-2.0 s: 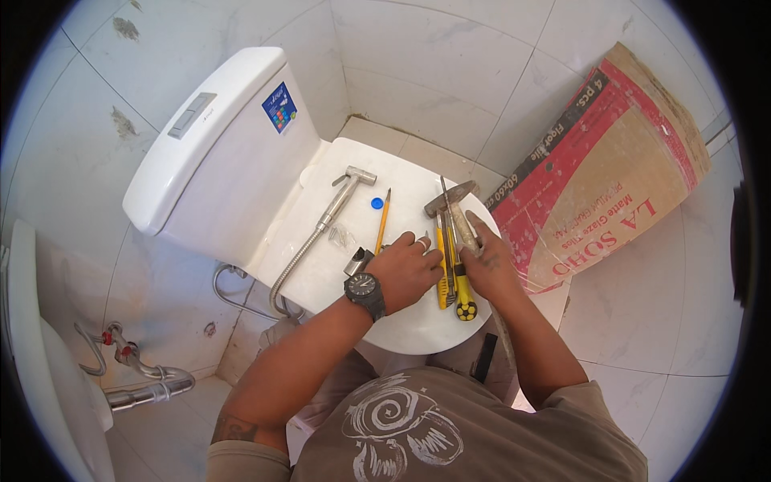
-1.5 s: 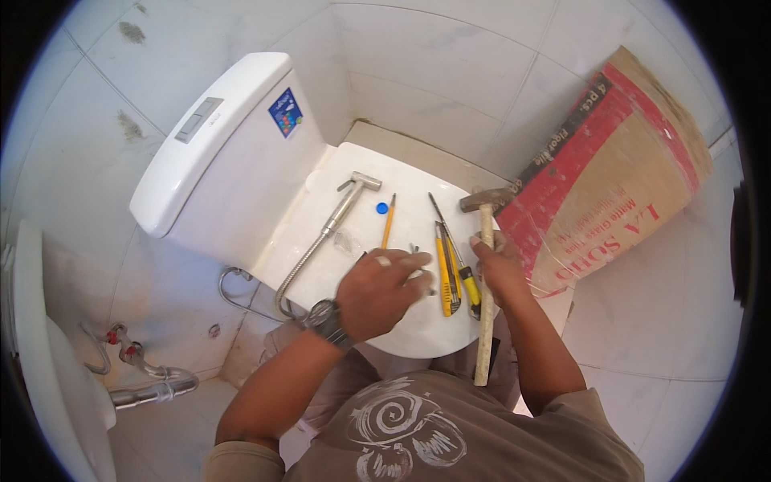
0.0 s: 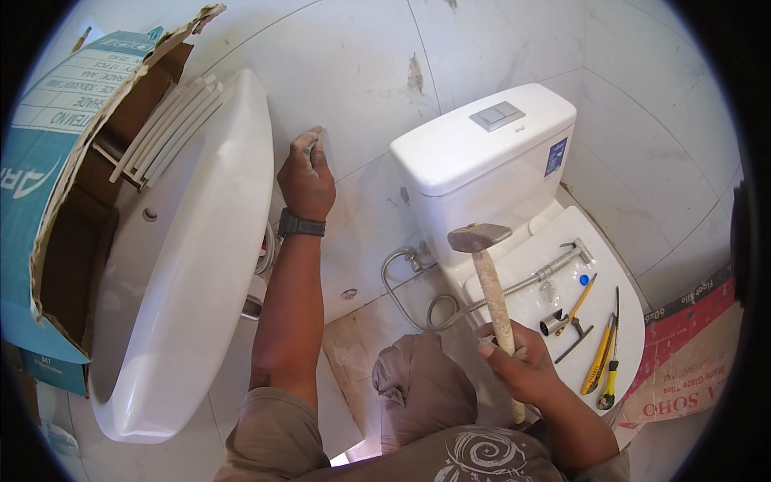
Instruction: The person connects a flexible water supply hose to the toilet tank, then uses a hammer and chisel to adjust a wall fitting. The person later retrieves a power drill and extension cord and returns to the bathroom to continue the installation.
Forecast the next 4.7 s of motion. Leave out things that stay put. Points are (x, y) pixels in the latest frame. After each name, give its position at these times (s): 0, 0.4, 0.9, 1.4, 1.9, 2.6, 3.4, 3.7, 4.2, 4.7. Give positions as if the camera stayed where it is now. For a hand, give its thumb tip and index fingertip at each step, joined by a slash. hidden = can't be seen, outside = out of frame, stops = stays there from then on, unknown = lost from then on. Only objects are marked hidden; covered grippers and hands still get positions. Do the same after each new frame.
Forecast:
wooden-handled hammer: (495, 301) (442, 265) (386, 236) (378, 224) (388, 262) (378, 240) (377, 229) (388, 267) (428, 265) (601, 338)
small metal nail punch: (311, 145) (329, 154) (338, 150) (337, 154) (320, 157) (339, 163) (341, 168) (322, 162) hidden hidden
left hand: (317, 143)/(313, 136) (328, 149)/(331, 134) (330, 149)/(334, 132) (329, 151)/(333, 135) (326, 151)/(324, 143) (330, 159)/(336, 141) (331, 159)/(335, 143) (327, 158)/(326, 146) (365, 195)/(366, 188) (559, 368)/(553, 356)
right hand: (482, 349)/(481, 338) (430, 309)/(441, 292) (363, 234)/(373, 243) (371, 249)/(380, 260) (385, 278)/(397, 287) (379, 261)/(389, 270) (378, 251)/(386, 260) (385, 285)/(394, 291) (434, 306)/(440, 302) (600, 348)/(612, 335)

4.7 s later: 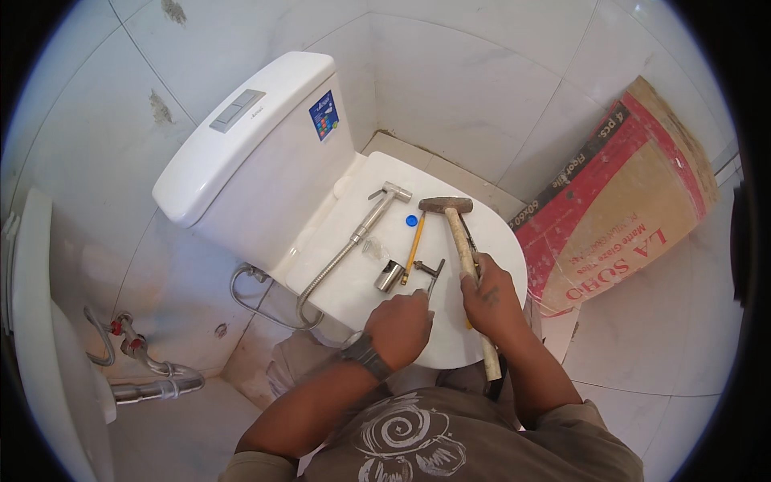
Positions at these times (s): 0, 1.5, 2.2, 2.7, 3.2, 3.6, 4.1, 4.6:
wooden-handled hammer: (467, 263) (449, 269) stops
left hand: (428, 316)/(415, 307) outside outside unknown
right hand: (463, 279)/(472, 258) (588, 333)/(597, 327) outside/(365, 469) outside outside unknown

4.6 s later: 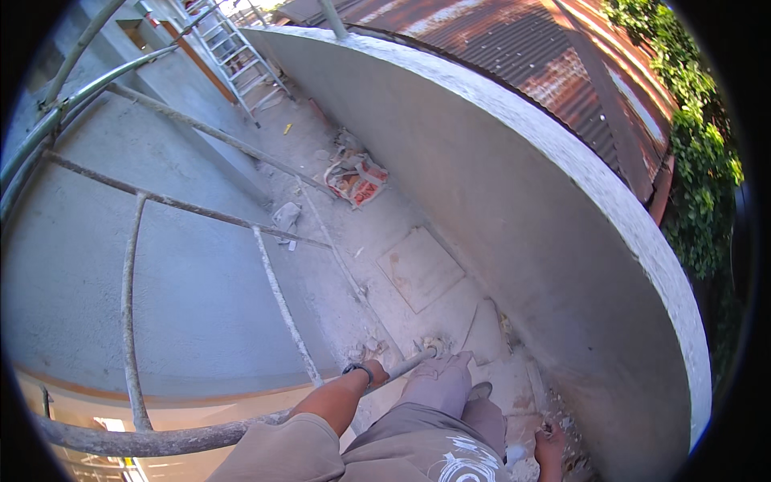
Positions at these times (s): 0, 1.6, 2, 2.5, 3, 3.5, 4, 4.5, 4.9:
left hand: (389, 378)/(375, 376) outside outside outside outside outside outside outside outside
right hand: (535, 430)/(544, 420) (413, 407)/(402, 388) (337, 460)/(328, 443) (294, 461)/(289, 446) (230, 466)/(230, 457) (168, 472)/(171, 466) (189, 433)/(190, 427) (130, 446)/(131, 441) (140, 434)/(141, 431)

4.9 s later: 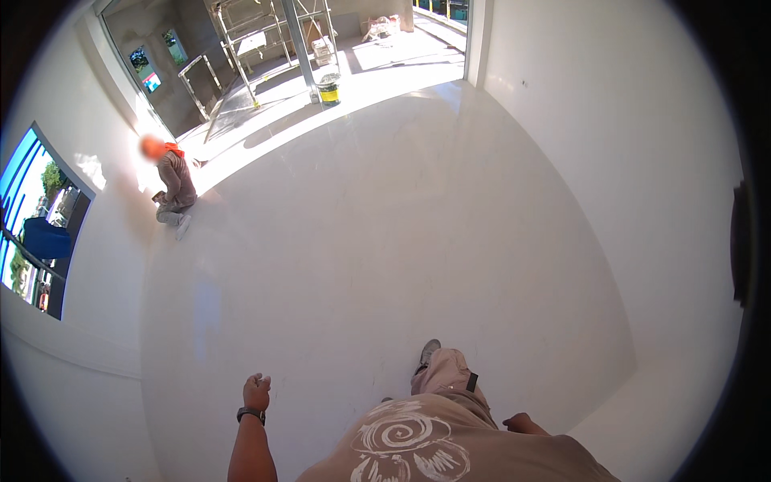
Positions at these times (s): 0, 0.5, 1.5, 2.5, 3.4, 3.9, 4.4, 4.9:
left hand: (269, 381)/(263, 379) (340, 333)/(337, 333) (357, 131)/(354, 134) (369, 57)/(366, 61) (400, 23)/(399, 23) (420, 37)/(418, 39) (464, 22)/(463, 23) (486, 42)/(485, 44)
right hand: (500, 426)/(505, 429) (484, 229)/(489, 233) (455, 118)/(460, 122) (434, 68)/(435, 71) (444, 52)/(444, 54) (468, 37)/(471, 40) (469, 51)/(470, 54) (515, 52)/(516, 55)

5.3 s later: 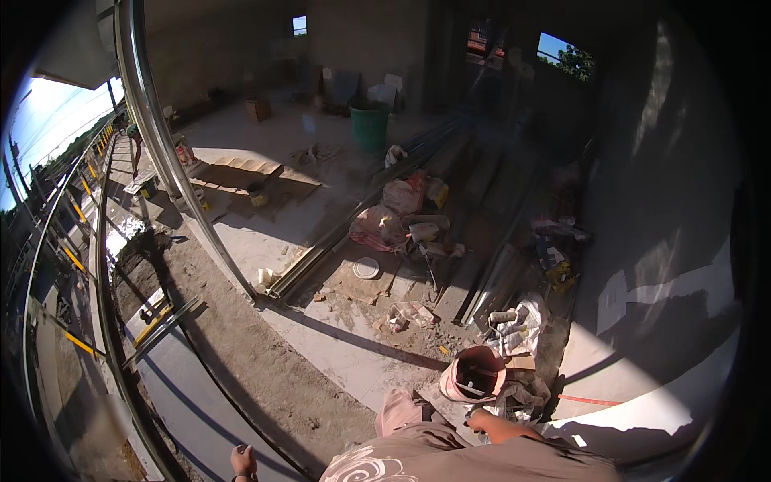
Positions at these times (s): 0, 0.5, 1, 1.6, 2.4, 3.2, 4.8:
left hand: (254, 447)/(249, 447) (272, 403)/(266, 402) (250, 284)/(246, 291) (258, 177)/(256, 179) (263, 160)/(261, 163) (289, 124)/(287, 127) (383, 89)/(381, 91)
right hand: (465, 426)/(472, 425) (418, 340)/(424, 341) (377, 246)/(386, 249) (350, 200)/(354, 205) (345, 147)/(347, 149) (350, 110)/(354, 113) (401, 101)/(401, 102)

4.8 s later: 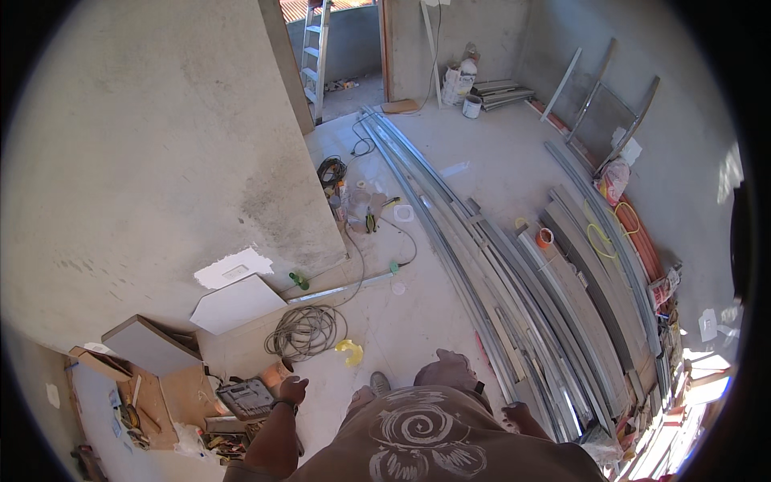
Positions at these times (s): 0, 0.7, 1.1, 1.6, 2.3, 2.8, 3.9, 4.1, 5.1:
left hand: (305, 380)/(300, 380) (351, 296)/(343, 302) (350, 197)/(343, 206) (331, 155)/(327, 165) (327, 146)/(326, 154) (294, 120)/(294, 126) (261, 124)/(263, 131) (227, 110)/(225, 111) (216, 93)/(213, 97)
right hand: (500, 411)/(502, 414) (510, 238)/(510, 239) (490, 214)/(493, 218) (437, 136)/(441, 139) (359, 79)/(362, 82) (309, 78)/(310, 81) (231, 132)/(231, 133) (220, 145)/(221, 146) (206, 152)/(206, 153)

